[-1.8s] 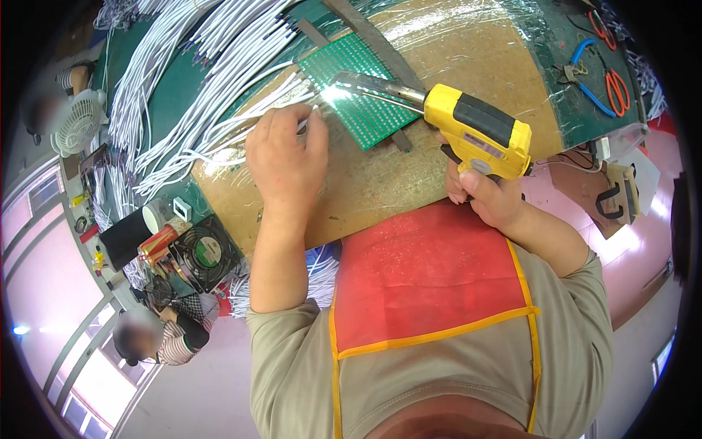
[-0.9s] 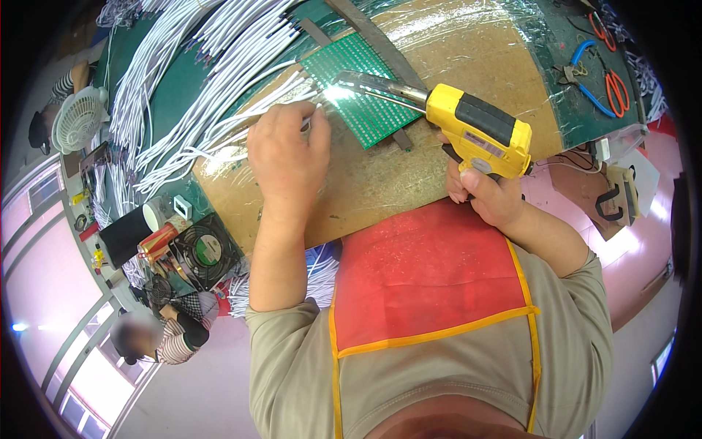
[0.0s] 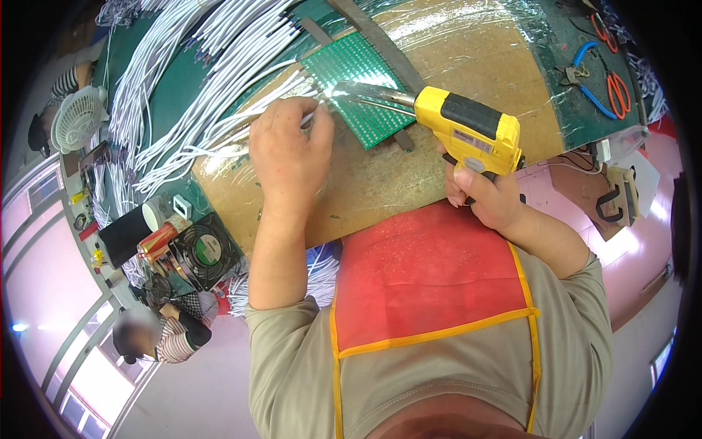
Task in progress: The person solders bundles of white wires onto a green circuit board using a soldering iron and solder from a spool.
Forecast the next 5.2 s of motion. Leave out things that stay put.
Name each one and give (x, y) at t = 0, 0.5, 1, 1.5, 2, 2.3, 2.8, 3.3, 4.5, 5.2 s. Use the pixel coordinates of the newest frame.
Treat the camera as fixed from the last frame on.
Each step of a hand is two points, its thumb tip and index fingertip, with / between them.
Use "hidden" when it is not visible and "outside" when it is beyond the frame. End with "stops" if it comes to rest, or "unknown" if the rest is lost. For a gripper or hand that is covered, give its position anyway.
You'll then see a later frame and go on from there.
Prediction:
yellow soldering gun: (458, 125) (457, 123) (463, 125) (470, 126) (506, 108) (510, 110) (505, 108) (504, 118) (479, 141) (467, 134)
white wire: (228, 147) (228, 147) (228, 145) (227, 146) (225, 150) (290, 125) (290, 125) (290, 125) hidden hidden
white wire: hidden hidden hidden hidden hidden hidden (194, 128) (216, 154) (228, 138) (231, 137)
left hand: (320, 110)/(313, 113) (319, 112)/(313, 113) (318, 112)/(313, 113) (319, 112)/(313, 113) (319, 111)/(310, 109) (280, 76)/(270, 74) (273, 65)/(270, 58) (302, 131)/(304, 122) (324, 121)/(319, 118) (327, 122)/(324, 120)
right hand: (456, 172)/(441, 145) (453, 170)/(445, 156) (455, 174)/(438, 142) (461, 175)/(441, 138) (493, 160)/(467, 109) (494, 155)/(471, 108) (490, 154)/(470, 107) (487, 165)/(466, 114) (469, 191)/(454, 148) (463, 178)/(450, 153)

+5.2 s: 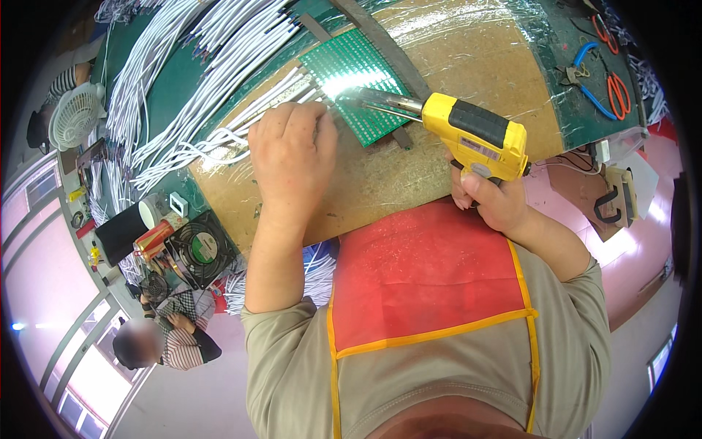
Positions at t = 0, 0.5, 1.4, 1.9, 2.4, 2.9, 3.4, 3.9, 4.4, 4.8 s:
yellow soldering gun: (466, 132) (463, 132) (471, 131) (462, 129) (470, 130) (486, 130) (524, 106) (520, 106) stops
white wire: (228, 134) (227, 133) (227, 132) (227, 132) (227, 132) (227, 132) (223, 164) (241, 131) stops
left hand: (325, 119)/(322, 116) (324, 119)/(322, 117) (324, 119)/(321, 117) (322, 117)/(318, 112) (322, 117)/(318, 112) (323, 116)/(319, 114) (328, 115)/(323, 112) (255, 65)/(245, 54) (281, 52)/(273, 48) (278, 41)/(268, 34)
right hand: (462, 177)/(449, 151) (461, 179)/(451, 156) (467, 177)/(447, 145) (460, 176)/(448, 153) (466, 177)/(446, 142) (478, 178)/(452, 135) (515, 156)/(483, 106) (510, 150)/(485, 104) (503, 147)/(483, 104) (501, 151)/(483, 107)

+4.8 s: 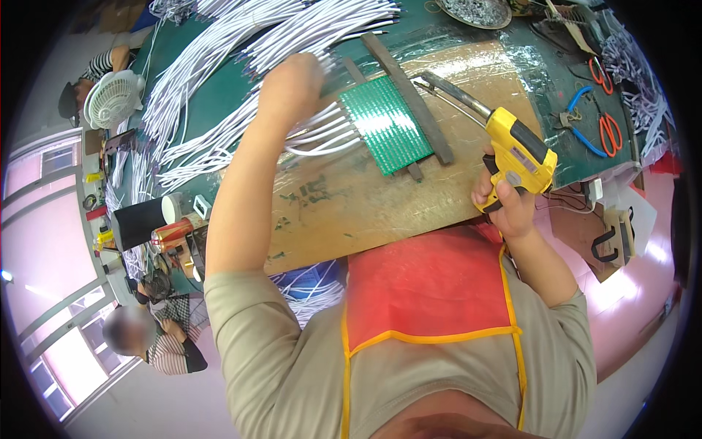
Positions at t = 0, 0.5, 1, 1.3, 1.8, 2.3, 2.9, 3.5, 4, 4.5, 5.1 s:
yellow soldering gun: (514, 147) (496, 173) (485, 188) (484, 187) (483, 189) (475, 185) (472, 180) (470, 179) (475, 180) (476, 180) (511, 161)
white wire: (230, 132) (261, 163) (276, 165) (276, 165) (277, 162) (280, 157) (280, 155) (281, 152) (282, 151) (282, 151) (307, 148)
left hand: (320, 75)/(313, 67) (348, 162)/(345, 159) (354, 158)/(350, 156) (351, 158)/(346, 154) (355, 156)/(349, 152) (357, 155)/(352, 155) (359, 154)/(353, 156) (358, 154)/(353, 153) (359, 155)/(354, 155) (359, 155)/(353, 156) (313, 91)/(304, 86)
right hand: (498, 186)/(486, 149) (479, 213)/(466, 176) (472, 231)/(462, 195) (471, 229)/(462, 195) (470, 229)/(461, 196) (465, 226)/(459, 196) (466, 218)/(458, 192) (466, 217)/(459, 195) (468, 217)/(458, 193) (470, 217)/(458, 186) (497, 198)/(480, 164)

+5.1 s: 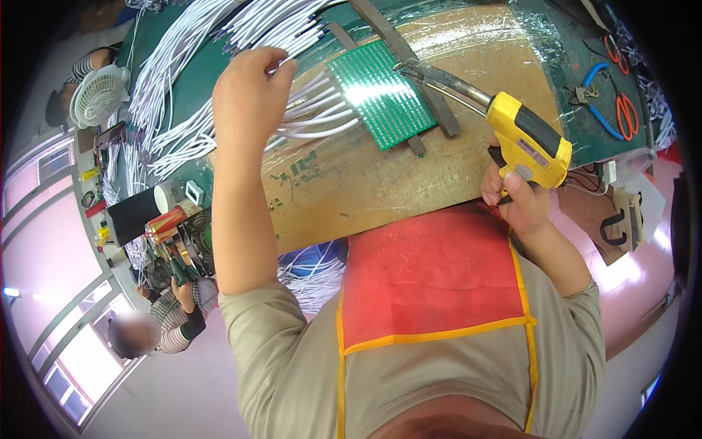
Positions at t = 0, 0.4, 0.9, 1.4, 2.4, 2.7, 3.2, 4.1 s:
yellow soldering gun: (522, 136) (519, 135) (519, 138) (509, 151) (491, 166) stops
white wire: hidden (221, 104) (245, 151) (261, 172) (264, 170) stops
left hand: (295, 63)/(286, 59) (305, 47)/(297, 45) (335, 149)/(331, 139) (350, 146)/(345, 139) (353, 144)/(350, 136) (353, 137)/(350, 132) stops
right hand: (507, 177)/(487, 137) (503, 176)/(485, 137) (505, 179)/(485, 139) (496, 195)/(479, 153) (481, 209)/(469, 173) (477, 213)/(467, 178) (477, 207)/(468, 182) (481, 207)/(467, 176)

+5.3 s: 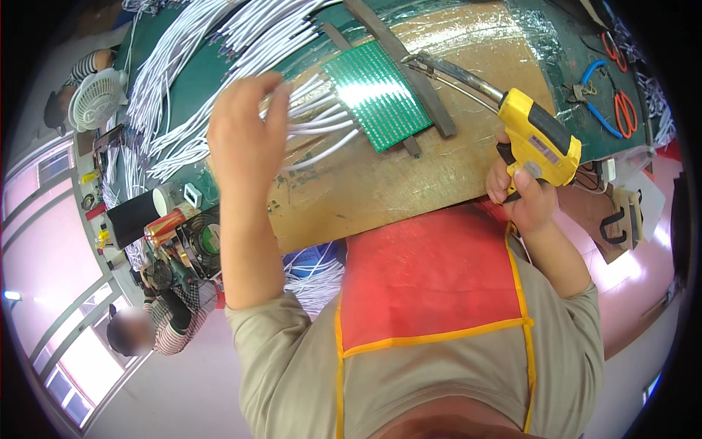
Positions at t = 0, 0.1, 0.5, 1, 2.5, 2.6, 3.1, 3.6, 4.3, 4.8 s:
yellow soldering gun: (533, 134) (530, 132) (526, 129) (526, 130) (494, 183) (497, 182) (509, 178) stops
white wire: hidden hidden (219, 104) (192, 110) (268, 169) (267, 171) (263, 175) (264, 176) (269, 172) (272, 172)
left hand: (288, 90)/(278, 82) (272, 64)/(264, 59) (303, 49)/(297, 42) (172, 61)/(172, 49) (356, 152)/(351, 146) (356, 153)/(353, 147) (360, 150)/(359, 147) stops
right hand: (516, 172)/(497, 134) (516, 171)/(494, 132) (511, 169)/(493, 129) (511, 170)/(490, 131) (478, 223)/(472, 199) (478, 222)/(473, 207) (493, 220)/(475, 186) (495, 219)/(480, 187) (488, 218)/(477, 199) (488, 219)/(477, 192)

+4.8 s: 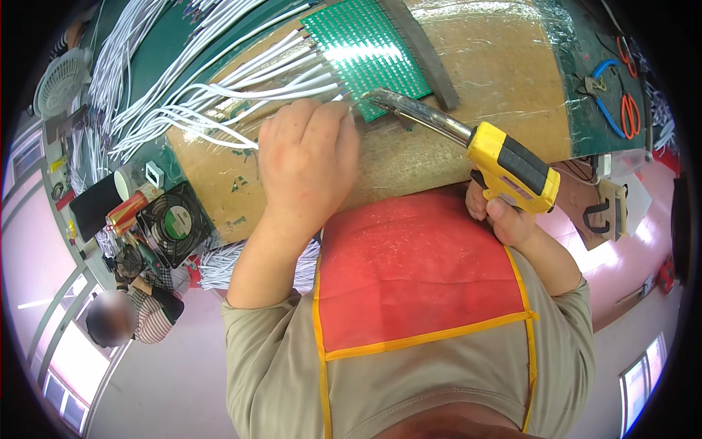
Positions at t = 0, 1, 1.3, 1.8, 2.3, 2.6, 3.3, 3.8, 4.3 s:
yellow soldering gun: (506, 164) (549, 133) (549, 132) (520, 167) (499, 174) (498, 173) (492, 177) stops
white wire: hidden hidden (168, 76) (228, 141) stops
left hand: (345, 122)/(344, 116) (275, 15)/(266, 4) outside (340, 151)/(340, 141) (338, 141)/(335, 132) (337, 138)/(336, 128) (343, 134)/(342, 128) stops
right hand: (485, 205)/(473, 173) (530, 173)/(504, 121) (530, 172)/(503, 118) (497, 207)/(486, 167) (482, 211)/(473, 194) (477, 210)/(471, 195) (474, 217)/(465, 178) (476, 213)/(468, 192) (478, 213)/(466, 178)

